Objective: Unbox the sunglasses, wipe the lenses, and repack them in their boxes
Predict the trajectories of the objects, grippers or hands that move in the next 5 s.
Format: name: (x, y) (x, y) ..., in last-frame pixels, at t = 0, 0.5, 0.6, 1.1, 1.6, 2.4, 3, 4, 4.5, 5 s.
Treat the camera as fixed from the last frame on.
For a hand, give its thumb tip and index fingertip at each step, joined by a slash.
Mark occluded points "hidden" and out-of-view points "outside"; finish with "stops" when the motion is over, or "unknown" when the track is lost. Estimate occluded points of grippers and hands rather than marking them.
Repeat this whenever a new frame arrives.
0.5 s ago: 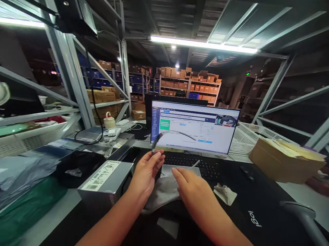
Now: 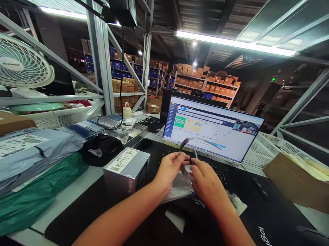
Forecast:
mirrored shield sunglasses: (191, 147) (214, 157) (210, 155) (204, 152) (246, 177) (247, 188) (218, 190) (241, 243) (215, 228) (259, 224)
crumpled white protective sleeve: hidden hidden hidden hidden hidden (198, 194) (184, 193) (188, 190) (174, 193) (166, 186)
left hand: (188, 152)/(188, 157) (196, 167)/(191, 160) (194, 163)/(192, 170) (199, 165)/(196, 164) (214, 208)/(208, 200) (194, 177)/(188, 177) (182, 212)/(181, 195) (191, 210)/(196, 218) (189, 223)/(194, 230) (188, 202)/(193, 199)
right hand: (192, 173)/(188, 173) (230, 158)/(223, 159) (225, 158)/(221, 164) (230, 161)/(229, 160) (277, 199)/(274, 198) (278, 212)/(272, 209) (243, 207)/(238, 204) outside outside/(236, 245) outside

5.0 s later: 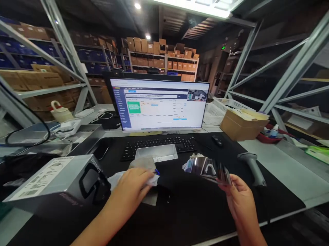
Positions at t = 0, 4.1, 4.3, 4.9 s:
mirrored shield sunglasses: (208, 169) hidden hidden (113, 174)
crumpled white protective sleeve: (121, 180) (196, 162) stops
smooth white protective sleeve: hidden outside (254, 131) (143, 174)
right hand: (225, 179)/(225, 177) outside (254, 129)/(252, 130) (157, 184)/(149, 187)

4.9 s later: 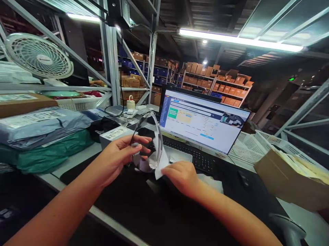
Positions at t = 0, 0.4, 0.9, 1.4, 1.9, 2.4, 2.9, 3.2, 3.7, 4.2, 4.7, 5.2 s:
mirrored shield sunglasses: (148, 143) (167, 141) (183, 158) (188, 150) (198, 148) (199, 145) (206, 143) (198, 148) (186, 160) (185, 153) (178, 157) (165, 163)
smooth white protective sleeve: (160, 159) (158, 176) (163, 180) (162, 176) (162, 180) (159, 157) (158, 154) (154, 158) (158, 154) (162, 156) (162, 154) (156, 150)
left hand: (145, 143)/(146, 142) (162, 151)/(162, 150) (170, 160)/(173, 159) (157, 169)/(158, 143) (144, 166)/(144, 164) (154, 135)/(153, 141) (155, 171)/(159, 175) (156, 170)/(153, 170) (151, 161)/(154, 162) (153, 164)/(158, 167) (151, 160)/(159, 152) (150, 165)/(150, 151)
right hand: (166, 172)/(160, 173) (172, 189)/(164, 190) (190, 166)/(188, 153) (198, 154)/(196, 157) (211, 153)/(208, 154) (213, 151)/(209, 151) (220, 149)/(216, 148) (211, 154)/(207, 155) (200, 163)/(197, 169) (196, 157)/(193, 161) (191, 165)/(186, 165) (172, 178)/(168, 176)

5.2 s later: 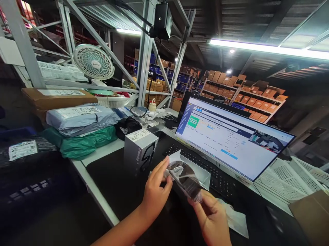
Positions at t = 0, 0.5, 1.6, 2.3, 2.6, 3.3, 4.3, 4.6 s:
mirrored shield sunglasses: (184, 178) (179, 189) (188, 177) (186, 181) (184, 182) (190, 181) hidden hidden
smooth white protective sleeve: (176, 161) (175, 167) (178, 166) (173, 166) (169, 162) (167, 178) (215, 167) (227, 165)
grey pouch with blue drawstring: (182, 167) (182, 167) (182, 167) (182, 167) (182, 167) (182, 167) (180, 174) (161, 174)
left hand: (168, 175)/(171, 161) (156, 185)/(159, 172) (173, 158)/(177, 161) (176, 179)/(174, 189) (167, 179)/(167, 187) (185, 200)/(187, 204) (192, 192)/(189, 194) (187, 180)/(182, 177)
right hand: (191, 198)/(186, 194) (197, 197)/(188, 189) (200, 190)/(201, 202) (190, 195)/(190, 210) (196, 193)/(187, 190) (195, 188)/(188, 190) (221, 181)/(218, 173) (234, 179)/(231, 170)

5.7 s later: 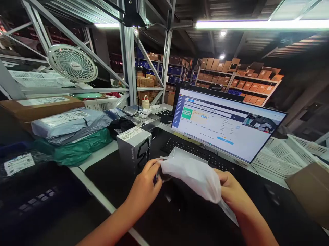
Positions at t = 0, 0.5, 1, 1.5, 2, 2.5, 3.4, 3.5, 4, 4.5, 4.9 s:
smooth white protective sleeve: (192, 175) (180, 182) (188, 176) (171, 189) (185, 183) hidden hidden hidden hidden hidden hidden
grey pouch with blue drawstring: (162, 171) (158, 165) (171, 169) (164, 165) (156, 166) (177, 173) (181, 177) (180, 176) (180, 169) (204, 163) (176, 172)
left hand: (157, 174)/(165, 162) (161, 179)/(172, 159) (162, 179)/(168, 163) (151, 184)/(162, 165) (165, 187)/(180, 165) (170, 204)/(183, 192) (149, 232)/(148, 223) (150, 210)/(154, 202) (166, 169)/(170, 161) (160, 203)/(170, 176) (158, 205)/(162, 205)
right hand: (204, 186)/(205, 194) (191, 187)/(180, 187) (195, 179)/(189, 188) (187, 196)/(178, 202) (186, 187)/(180, 187) (191, 183)/(183, 185) (221, 159)/(216, 160) (223, 159)/(218, 158) (181, 179)/(190, 149) (203, 160)/(206, 144) (175, 183)/(180, 156)

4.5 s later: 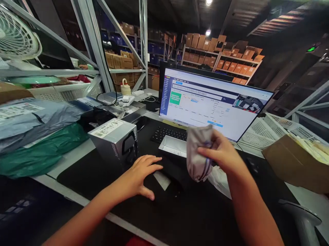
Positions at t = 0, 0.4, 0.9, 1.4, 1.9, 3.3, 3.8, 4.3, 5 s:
grey pouch with blue drawstring: (199, 152) (170, 167) (156, 185) (164, 185) (164, 185) (164, 185) hidden hidden hidden
black glasses case: (169, 182) (169, 182) (159, 187) (163, 186) (160, 191) (163, 193) (164, 199) (167, 199) (186, 195)
left hand: (155, 195)/(163, 167) (153, 198)/(158, 197) (161, 209)/(165, 206) (155, 201)/(155, 190) (150, 201)/(160, 196) (152, 205)/(152, 177) (146, 205)/(150, 192) (169, 194)/(161, 210) (167, 203)/(174, 179)
right hand: (197, 148)/(199, 131) (169, 177)/(172, 148) (168, 196)/(157, 182) (183, 191)/(171, 175) (156, 213)/(152, 187) (164, 214)/(163, 165) (185, 208)/(169, 175) (169, 208)/(158, 181) (192, 193)/(186, 180)

